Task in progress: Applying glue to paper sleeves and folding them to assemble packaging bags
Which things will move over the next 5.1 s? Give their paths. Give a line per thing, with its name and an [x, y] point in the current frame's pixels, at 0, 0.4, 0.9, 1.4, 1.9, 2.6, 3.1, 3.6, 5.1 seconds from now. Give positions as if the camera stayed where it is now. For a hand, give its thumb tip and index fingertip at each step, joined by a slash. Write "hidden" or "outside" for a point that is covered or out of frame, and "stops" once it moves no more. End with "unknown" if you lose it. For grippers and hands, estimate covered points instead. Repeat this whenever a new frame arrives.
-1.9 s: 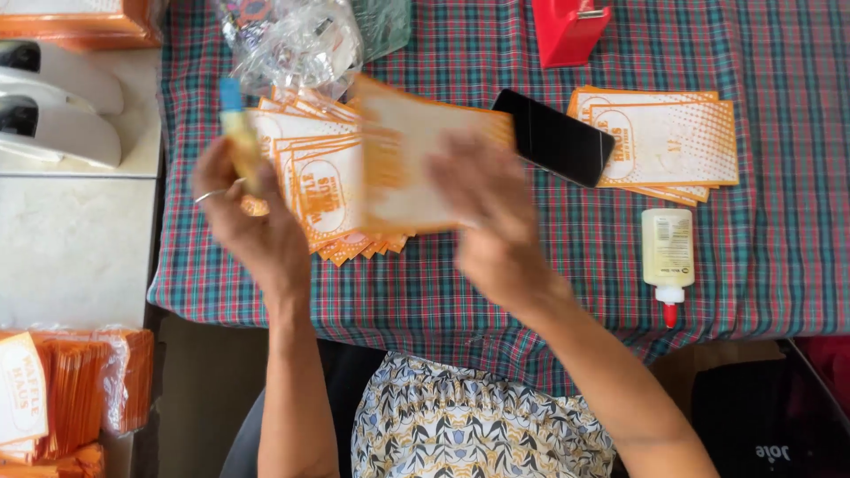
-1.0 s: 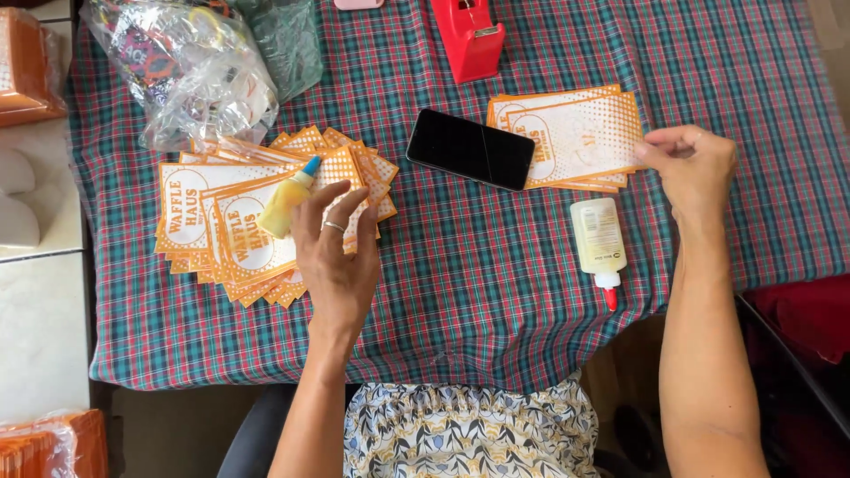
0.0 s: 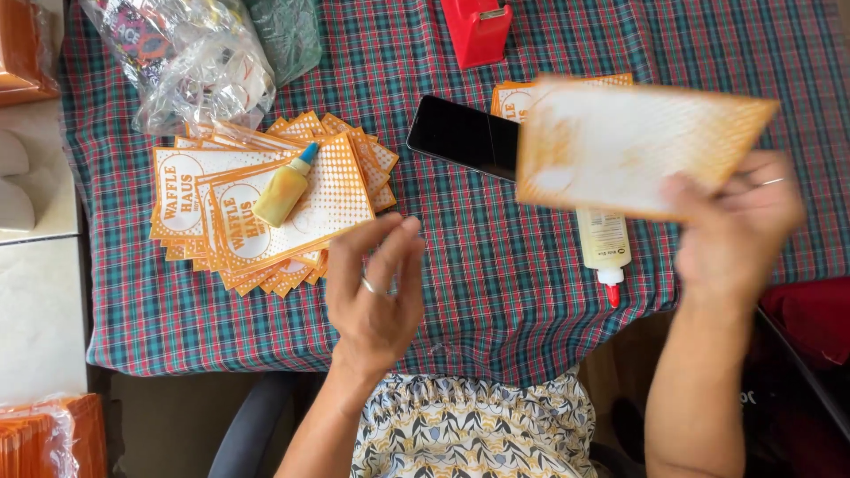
large glue bottle with red nozzle: [606, 244] [606, 244] [606, 244] [606, 244] [606, 244] [644, 231] [760, 328] [594, 209] [553, 286]
orange and white paper sleeve: [637, 149] [470, 248] [471, 249] [467, 244] [471, 247] [464, 249] [462, 248] [462, 247] [466, 254]
left hand: [417, 240]/[413, 224] [478, 306]/[477, 280] [475, 294]/[472, 280] [463, 283]/[461, 281] [495, 287]/[484, 275] [508, 262]/[492, 210] [505, 264]/[494, 209] [508, 272]/[494, 209] [492, 250]/[485, 247]
right hand: [666, 182]/[726, 167] [511, 261]/[528, 232] [576, 250]/[564, 236] [577, 248]/[573, 232] [544, 271]/[514, 259] [617, 238]/[644, 206] [749, 339]/[819, 329] [570, 207]/[614, 192] [545, 292]/[580, 277]

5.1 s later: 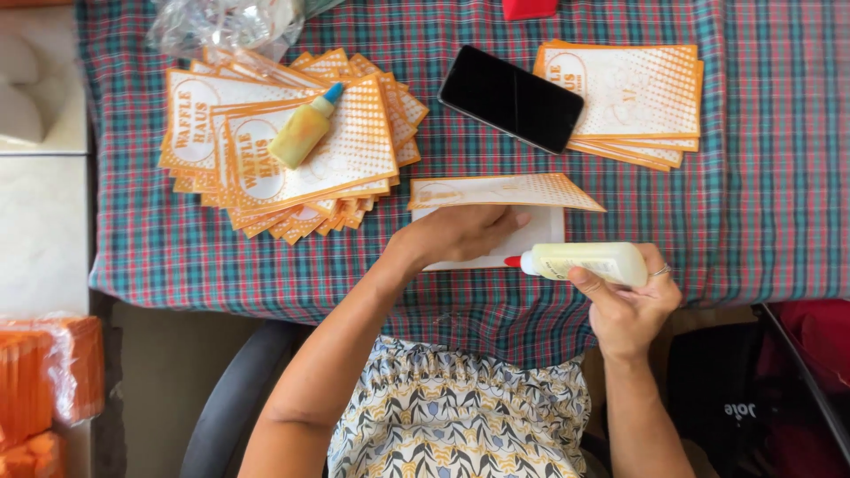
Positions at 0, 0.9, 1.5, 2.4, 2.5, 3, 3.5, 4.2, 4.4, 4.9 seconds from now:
small yellow glue bottle with blue cap: [304, 130] [304, 130] [304, 130] [304, 130] [304, 130] [304, 130] [304, 130] [133, 81] [180, 88] [300, 121]
large glue bottle with red nozzle: [582, 263] [661, 225] [644, 217] stops
orange and white paper sleeve: [494, 219] [497, 218] [490, 219] [489, 219] [489, 219] [488, 221] [487, 222] [384, 151] [319, 136] [309, 138]
left hand: [522, 217]/[513, 215] [527, 312]/[530, 300] [447, 263]/[452, 259] [447, 288]/[451, 252] [446, 285]/[452, 252] [486, 217]/[498, 175] [396, 241]/[404, 191] [180, 95]/[103, 61] [210, 93]/[150, 54] [317, 120]/[296, 93]
right hand: [570, 270]/[609, 259] [674, 210]/[710, 197] [555, 258]/[542, 258] [550, 264]/[539, 210] [554, 266]/[550, 179] [554, 269]/[546, 183] [535, 279]/[540, 183] [444, 187]/[394, 156] [278, 222]/[298, 149] [666, 107]/[709, 103]

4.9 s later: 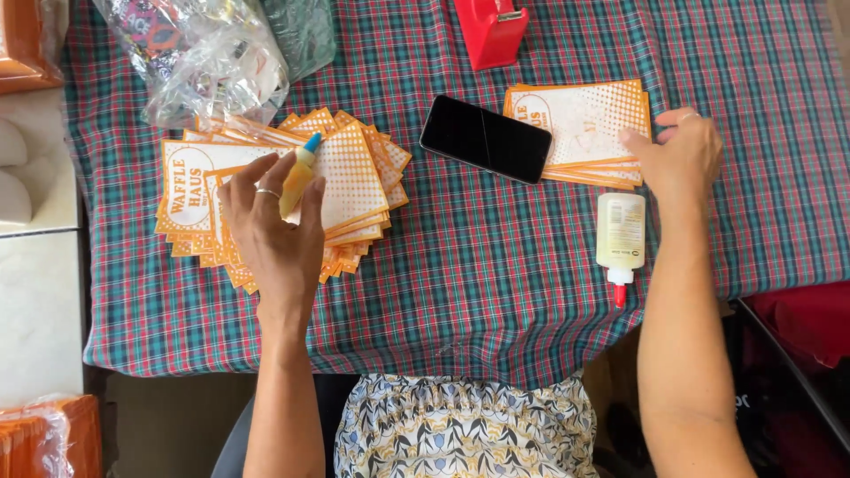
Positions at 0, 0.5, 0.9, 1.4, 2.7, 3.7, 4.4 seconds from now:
orange and white paper sleeve: [582, 123] [679, 106] [663, 119] [661, 113] [493, 238] [479, 239] [470, 248]
left hand: [313, 177]/[293, 155] [369, 187]/[358, 167] [456, 224]/[456, 204] [490, 178]/[520, 98] [513, 295]/[516, 266] [512, 285]/[528, 271] [497, 252]/[529, 230]
right hand: [624, 132]/[660, 125] [755, 128]/[760, 120] [731, 139]/[730, 148] [728, 128]/[731, 133] [557, 246]/[558, 241] [543, 260]/[530, 259] [546, 278]/[542, 261]

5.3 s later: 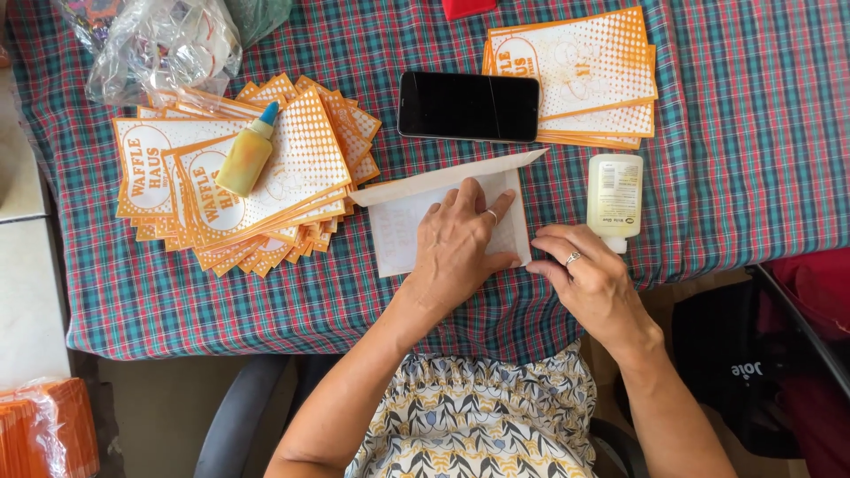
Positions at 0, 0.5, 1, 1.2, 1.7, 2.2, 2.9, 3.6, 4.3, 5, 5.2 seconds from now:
large glue bottle with red nozzle: [615, 202] [617, 205] [595, 181] [607, 195] [604, 187] [584, 184] [592, 235] [577, 244] [428, 270] [576, 199] [576, 199]
orange and white paper sleeve: [448, 216] [447, 207] [446, 207] [446, 207] [446, 207] [445, 208] [445, 213] [446, 211] [442, 195] [442, 219] [442, 219]
left hand: [513, 263]/[507, 193] [497, 244]/[482, 173] [500, 245]/[478, 165] [499, 245]/[478, 166] [497, 243]/[478, 162] [493, 251]/[476, 168] [510, 275]/[480, 166] [477, 254]/[485, 178] [469, 205]/[482, 196] [404, 283]/[404, 273] [400, 272]/[403, 266]
right hand: [530, 261]/[529, 243] [614, 203]/[639, 169] [580, 193]/[612, 164] [599, 206]/[637, 170] [592, 196]/[626, 174] [567, 192]/[603, 168] [584, 245]/[610, 227] [575, 246]/[597, 234] [444, 272]/[462, 249] [586, 193]/[586, 202] [522, 247]/[508, 249]

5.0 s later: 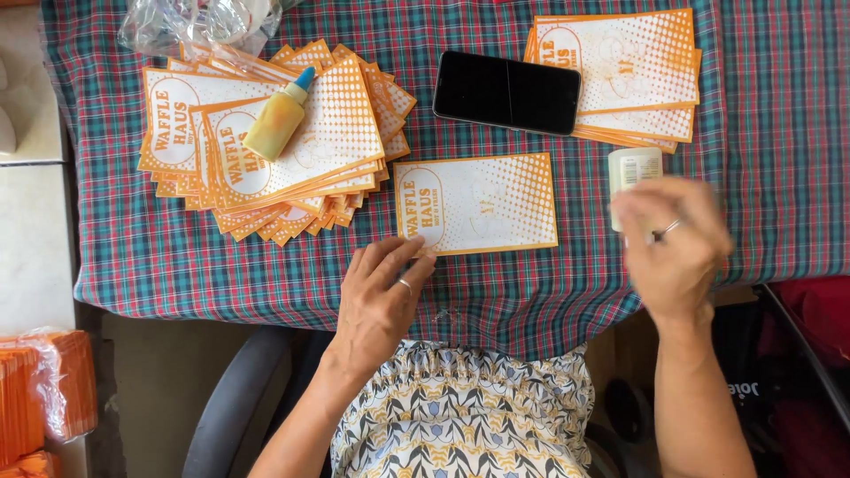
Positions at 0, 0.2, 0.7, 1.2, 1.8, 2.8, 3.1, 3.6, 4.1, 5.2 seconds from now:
small yellow glue bottle with blue cap: [278, 119] [278, 119] [278, 119] [278, 119] [278, 119] [278, 119] [278, 119] [278, 119] [282, 117] [295, 90]
orange and white paper sleeve: [475, 204] [474, 205] [471, 204] [472, 205] [473, 205] [476, 207] [474, 208] [475, 217] [463, 264] [299, 140]
left hand: [429, 266]/[431, 255] [426, 255]/[430, 249] [421, 253]/[427, 247] [420, 253]/[425, 247] [416, 253]/[421, 249] [513, 187]/[516, 157] [406, 201]/[399, 165] [443, 210]/[395, 165] [287, 137]/[233, 90] [337, 118]/[315, 94]
right hand: [624, 192]/[623, 202] [553, 241]/[539, 242] [545, 241]/[538, 242] [544, 239]/[539, 242] [550, 233]/[542, 234] [553, 246]/[539, 165] [554, 250]/[537, 166] [553, 252]/[534, 167] [521, 274]/[467, 266] [663, 97]/[704, 76]

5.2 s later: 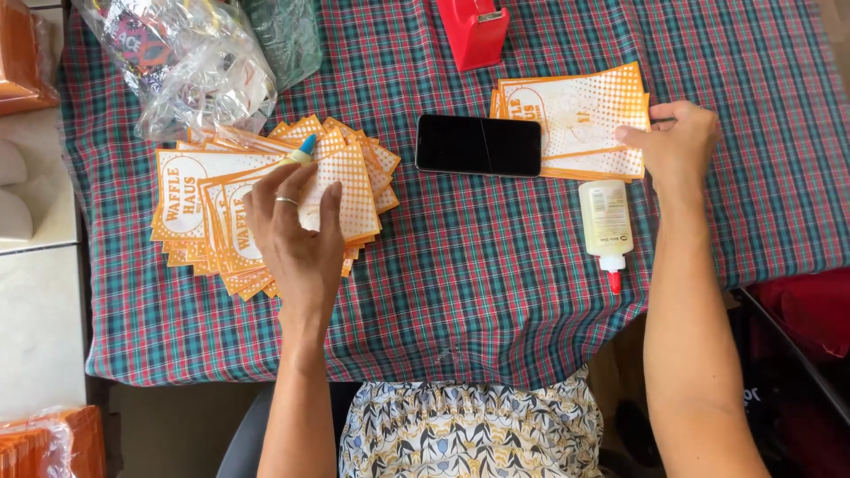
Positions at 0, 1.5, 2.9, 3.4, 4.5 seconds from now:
small yellow glue bottle with blue cap: [295, 162] [285, 181] stops
large glue bottle with red nozzle: [607, 226] [607, 226] [607, 226] [636, 206] [596, 226]
orange and white paper sleeve: [574, 114] [465, 235] [459, 247] [454, 213] [460, 240]
left hand: [335, 184]/[316, 167] [478, 280]/[469, 267] [484, 254]/[486, 231] [489, 254]/[485, 196] [510, 264]/[489, 203]
right hand: [616, 135]/[647, 115] [598, 235]/[581, 228] [597, 227]/[607, 200] [622, 213]/[649, 183] [588, 234]/[609, 209]

